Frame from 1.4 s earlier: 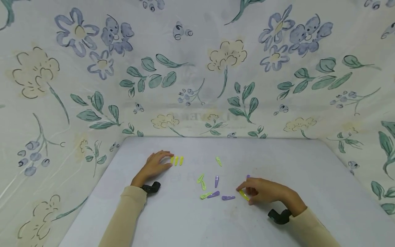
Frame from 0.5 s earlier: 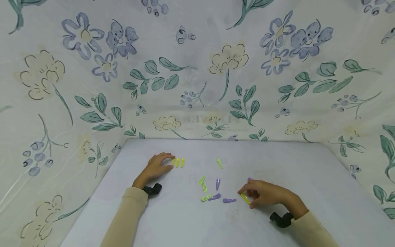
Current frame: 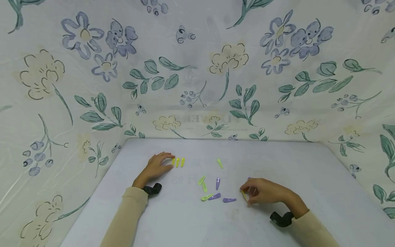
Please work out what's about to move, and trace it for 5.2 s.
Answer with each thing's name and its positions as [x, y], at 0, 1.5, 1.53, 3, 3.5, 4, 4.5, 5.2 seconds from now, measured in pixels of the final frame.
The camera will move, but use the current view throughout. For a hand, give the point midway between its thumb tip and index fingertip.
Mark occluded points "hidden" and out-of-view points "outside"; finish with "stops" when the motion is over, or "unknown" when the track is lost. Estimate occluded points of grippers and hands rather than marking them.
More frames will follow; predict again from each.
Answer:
yellow hair clip: [244, 196] [240, 189] [240, 189] [206, 160] [194, 159] [188, 159] [187, 161] [187, 162]
right hand: [240, 198] [236, 190] [236, 190] [200, 161] [188, 160] [182, 160] [181, 163] [181, 164]

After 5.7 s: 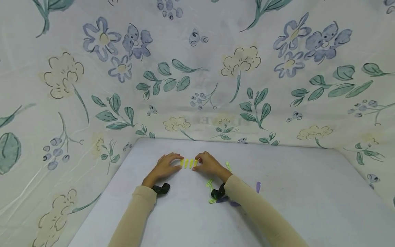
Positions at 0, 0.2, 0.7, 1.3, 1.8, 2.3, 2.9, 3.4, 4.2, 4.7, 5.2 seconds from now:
right hand: [190, 165] [190, 165] [190, 164] [190, 165] [190, 161] [205, 156] [237, 164] [239, 179] [222, 166] stops

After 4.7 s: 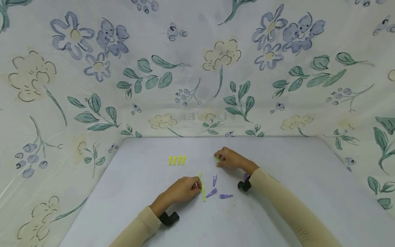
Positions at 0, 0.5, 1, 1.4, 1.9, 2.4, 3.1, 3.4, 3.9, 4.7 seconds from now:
light green hair clip: [217, 160] [217, 160] [217, 160] [217, 160] [217, 160] [217, 159] [206, 162] [198, 164] [181, 165] [173, 170]
light green hair clip: [204, 196] [204, 195] [205, 195] [205, 195] [205, 195] [204, 193] [176, 172] [165, 170] [165, 167] [168, 170]
left hand: [197, 191] [200, 195] [201, 197] [202, 197] [202, 198] [200, 195] [172, 175] [162, 172] [161, 169] [163, 172]
right hand: [212, 161] [213, 161] [213, 161] [213, 162] [213, 162] [212, 161] [201, 164] [192, 167] [175, 168] [167, 172]

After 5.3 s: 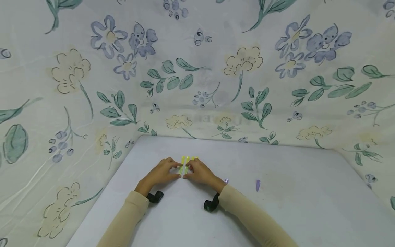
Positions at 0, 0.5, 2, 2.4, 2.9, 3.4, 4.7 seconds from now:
right hand: [181, 172] [180, 172] [181, 171] [181, 169] [192, 167] [208, 179] [211, 188]

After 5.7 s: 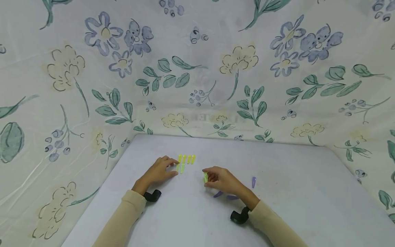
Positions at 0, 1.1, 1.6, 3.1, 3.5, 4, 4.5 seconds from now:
light green hair clip: [206, 178] [191, 171] [187, 165] [187, 168] stops
right hand: [200, 179] [185, 174] [182, 167] [182, 169] [182, 169] [181, 167] [181, 164]

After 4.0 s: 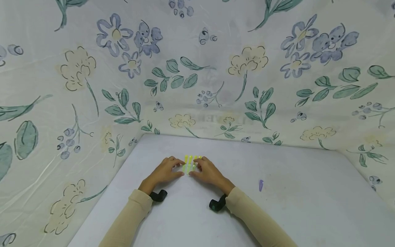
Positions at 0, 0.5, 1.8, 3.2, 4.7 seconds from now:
right hand: [188, 168] [188, 164] [211, 179] [208, 174] [204, 178]

